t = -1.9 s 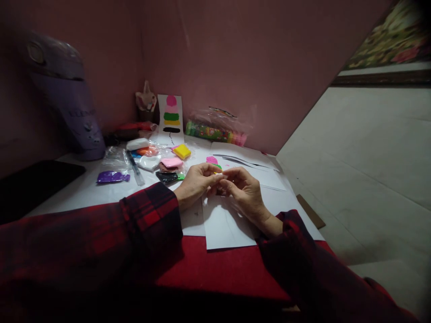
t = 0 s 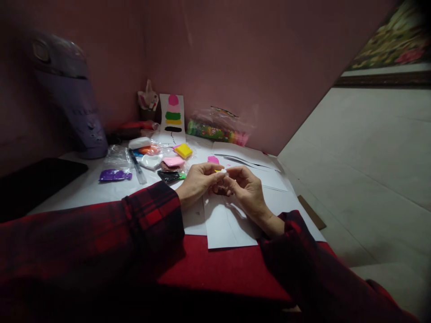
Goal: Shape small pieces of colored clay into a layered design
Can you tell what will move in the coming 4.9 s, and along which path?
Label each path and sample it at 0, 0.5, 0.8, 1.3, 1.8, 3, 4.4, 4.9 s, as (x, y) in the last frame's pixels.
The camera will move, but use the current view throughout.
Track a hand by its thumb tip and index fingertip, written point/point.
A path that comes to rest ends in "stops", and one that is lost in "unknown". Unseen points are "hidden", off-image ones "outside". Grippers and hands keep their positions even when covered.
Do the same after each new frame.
left hand: (229, 172)/(227, 172) (232, 174)/(227, 181) (228, 177)/(225, 176) (220, 174)/(219, 173) (233, 178)/(225, 179) (219, 166)/(215, 168) (224, 170)/(221, 170) (231, 175)/(224, 179)
right hand: (223, 178)/(227, 175) (223, 177)/(225, 177) (222, 178)/(225, 178) (228, 175)/(232, 179) (224, 176)/(225, 178) (232, 170)/(234, 171) (229, 173)/(230, 174) (222, 179)/(224, 178)

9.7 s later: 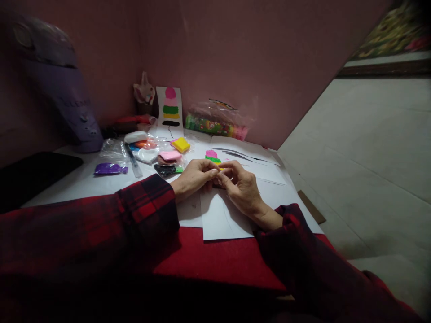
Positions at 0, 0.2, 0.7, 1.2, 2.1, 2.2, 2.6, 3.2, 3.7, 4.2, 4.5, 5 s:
left hand: (223, 173)/(220, 176) (225, 173)/(220, 177) (225, 169)/(219, 174) (228, 167)/(218, 169) (228, 166)/(224, 174) (230, 166)/(225, 174) (229, 167)/(223, 176) (232, 166)/(224, 176) (231, 168)/(221, 177) (232, 170)/(219, 180) (231, 170)/(220, 179) (226, 166)/(218, 172)

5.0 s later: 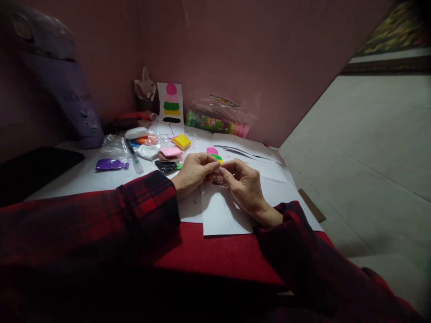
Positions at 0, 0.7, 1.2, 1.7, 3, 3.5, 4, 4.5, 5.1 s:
small piece of white clay: (220, 167) (223, 167) (222, 166) (223, 167) (218, 170) (219, 170) (218, 174) (214, 176) (217, 171)

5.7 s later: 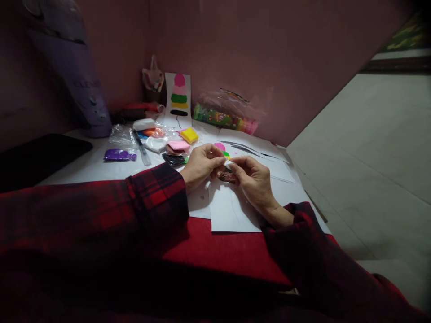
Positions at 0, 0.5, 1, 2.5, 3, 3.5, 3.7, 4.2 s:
left hand: (227, 160)/(224, 159) (241, 159)/(231, 166) (239, 155)/(230, 166) (239, 155)/(229, 166) (235, 161)/(229, 167) (237, 157)/(232, 160) (238, 159)/(231, 166) (234, 159)/(228, 167)

